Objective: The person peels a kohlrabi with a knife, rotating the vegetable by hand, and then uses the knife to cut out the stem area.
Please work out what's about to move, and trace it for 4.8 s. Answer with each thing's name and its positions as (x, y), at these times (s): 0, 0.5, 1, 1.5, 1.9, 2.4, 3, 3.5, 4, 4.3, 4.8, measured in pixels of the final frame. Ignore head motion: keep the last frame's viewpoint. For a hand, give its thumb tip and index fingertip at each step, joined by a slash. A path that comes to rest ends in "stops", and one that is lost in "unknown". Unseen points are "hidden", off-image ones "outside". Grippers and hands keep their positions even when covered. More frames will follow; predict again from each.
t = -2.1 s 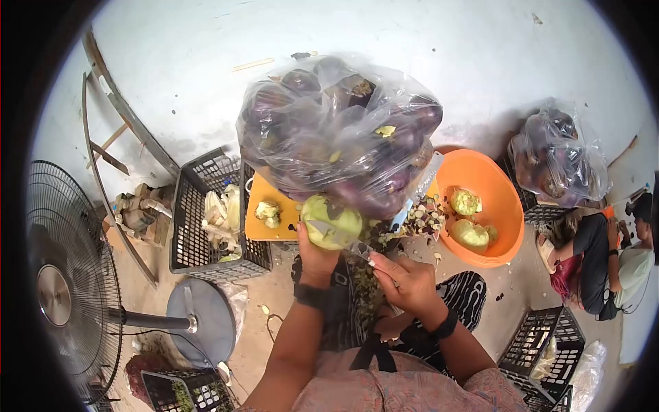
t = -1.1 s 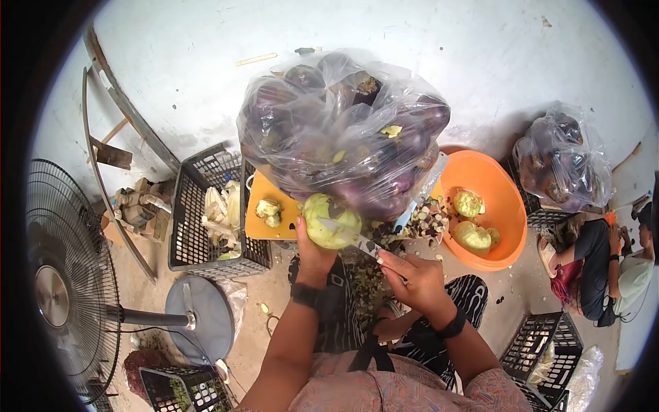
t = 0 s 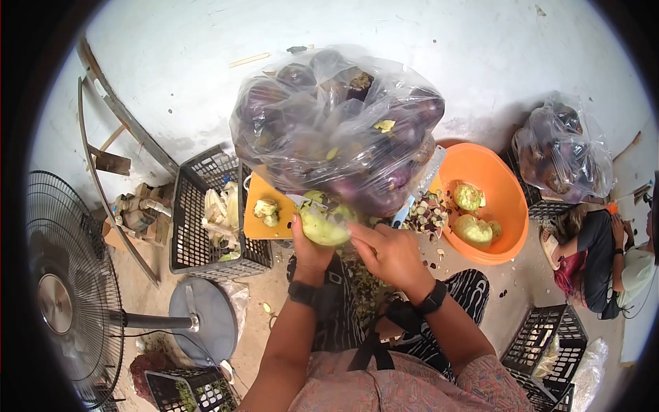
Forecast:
round pale green peeled vegetable: (326, 218) (326, 220) (326, 219) (327, 220) (327, 221) (331, 219) (336, 219) (339, 220) stops
pointed paring knife: (334, 214) (339, 214) (354, 229) (342, 221) (338, 204) (361, 244) (371, 249) (364, 239) stops
left hand: (291, 213)/(316, 196) (289, 214)/(314, 198) (287, 214)/(315, 196) (289, 213)/(315, 197) (290, 215)/(315, 198) (295, 215)/(318, 199) (307, 220)/(319, 203) (321, 220)/(316, 206) stops
right hand: (356, 242)/(351, 225) (361, 237)/(356, 220) (379, 251)/(374, 234) (369, 242)/(363, 230) (359, 223)/(353, 204) (382, 270)/(377, 253) (386, 280)/(386, 262) (381, 273)/(381, 255) (385, 277)/(385, 257) (381, 273)/(382, 253) (378, 276)/(381, 254)

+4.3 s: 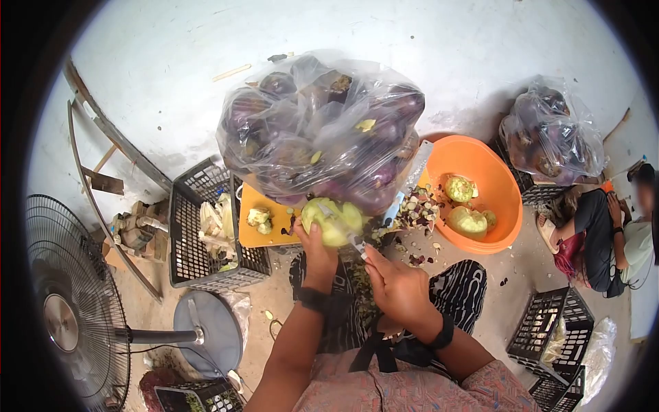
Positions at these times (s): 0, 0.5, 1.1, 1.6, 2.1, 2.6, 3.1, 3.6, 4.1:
pointed paring knife: (352, 237) (355, 238) (357, 239) (353, 233) (354, 230) (355, 227) (353, 212) (349, 240) (369, 252)
right hand: (372, 269)/(371, 250) (369, 272)/(370, 251) (370, 269)/(371, 249) (368, 266)/(369, 245) (369, 260)/(369, 239) (370, 255)/(370, 236) (364, 233)/(363, 218) (374, 268)/(370, 248) (390, 279)/(385, 260)

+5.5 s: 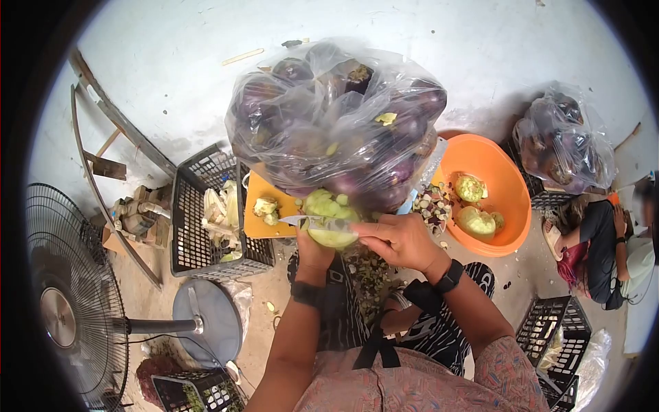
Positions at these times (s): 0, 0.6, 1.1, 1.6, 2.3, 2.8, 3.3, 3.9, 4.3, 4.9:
pointed paring knife: (332, 225) (359, 202) (346, 243) (366, 203) (342, 242) (346, 235) (346, 230) (347, 241) stops
right hand: (367, 240)/(355, 226) (389, 220)/(381, 208) (378, 260)/(367, 252) (383, 231)/(381, 214) (366, 267)/(361, 250) (368, 263)/(365, 246) (368, 261)/(366, 243) (371, 270)/(366, 252) stops

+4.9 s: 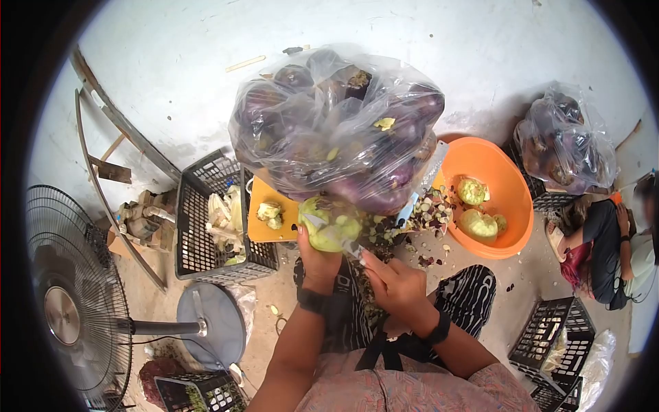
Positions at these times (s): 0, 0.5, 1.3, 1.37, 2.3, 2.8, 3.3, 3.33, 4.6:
round pale green peeled vegetable: (329, 224) (330, 224) (329, 223) (327, 223) (328, 223) (324, 223) (326, 222) (327, 222) (314, 221)
pointed paring knife: (348, 243) (332, 225) (349, 213) (354, 214) (350, 213) (363, 237) (427, 224) (432, 216) (349, 249)
left hand: (297, 225)/(317, 204) (299, 226)/(318, 206) (296, 224)/(317, 204) (292, 224)/(314, 203) (295, 225)/(315, 203) (289, 222)/(315, 201) (292, 220)/(315, 200) (293, 220)/(316, 201) (272, 225)/(308, 201)
right hand: (369, 272)/(364, 254) (355, 255)/(352, 237) (365, 233)/(363, 214) (368, 239)/(367, 220) (363, 237)/(361, 221) (382, 259)/(381, 246) (425, 253)/(424, 237) (419, 255)/(418, 239) (373, 270)/(372, 254)

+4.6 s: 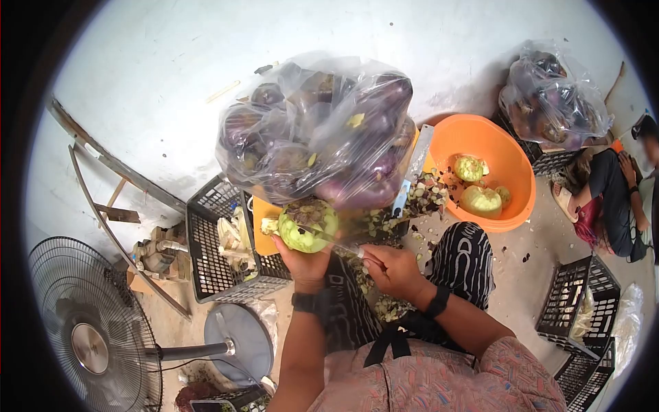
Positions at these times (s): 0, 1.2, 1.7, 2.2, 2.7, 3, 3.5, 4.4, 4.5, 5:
pointed paring knife: (342, 245) (330, 223) (352, 221) (344, 240) (352, 236) (354, 234) (356, 228) (367, 228) stops
left hand: (270, 235)/(299, 208) (273, 235)/(303, 208) (274, 235)/(305, 207) (284, 235)/(305, 210) (281, 234)/(306, 207) unknown
right hand: (368, 262)/(365, 247) (354, 240)/(347, 222) (377, 234)/(371, 215) (370, 250)/(360, 232) (379, 246)/(369, 228) (383, 244)/(372, 227) (379, 238)/(371, 222) (393, 237)/(384, 220) stops

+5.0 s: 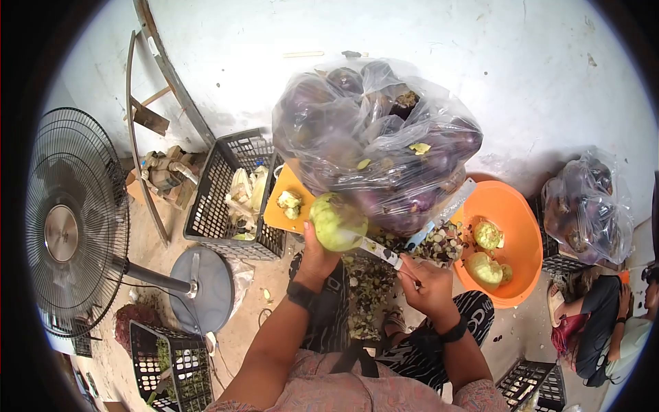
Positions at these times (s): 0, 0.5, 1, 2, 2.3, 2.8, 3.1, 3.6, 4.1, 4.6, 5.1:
pointed paring knife: (384, 253) (382, 247) (380, 247) (362, 247) (360, 246) (370, 250) (367, 247) (390, 237) (369, 253) (355, 241) (371, 248)
left hand: (302, 217)/(334, 204) (305, 219)/(334, 205) (307, 221)/(334, 206) (319, 234)/(342, 211) (326, 237)/(345, 210) (323, 231)/(346, 213) (324, 236)/(342, 211) (314, 229)/(339, 210) stops
right hand: (402, 275)/(403, 256) (402, 269)/(404, 252) (399, 269)/(401, 252) (376, 271)/(380, 254) (375, 272)/(379, 254) (383, 276)/(390, 258) (379, 272)/(385, 255) (396, 262)/(400, 246) (388, 275)/(392, 258) (373, 263)/(378, 245) (385, 269)/(392, 251)

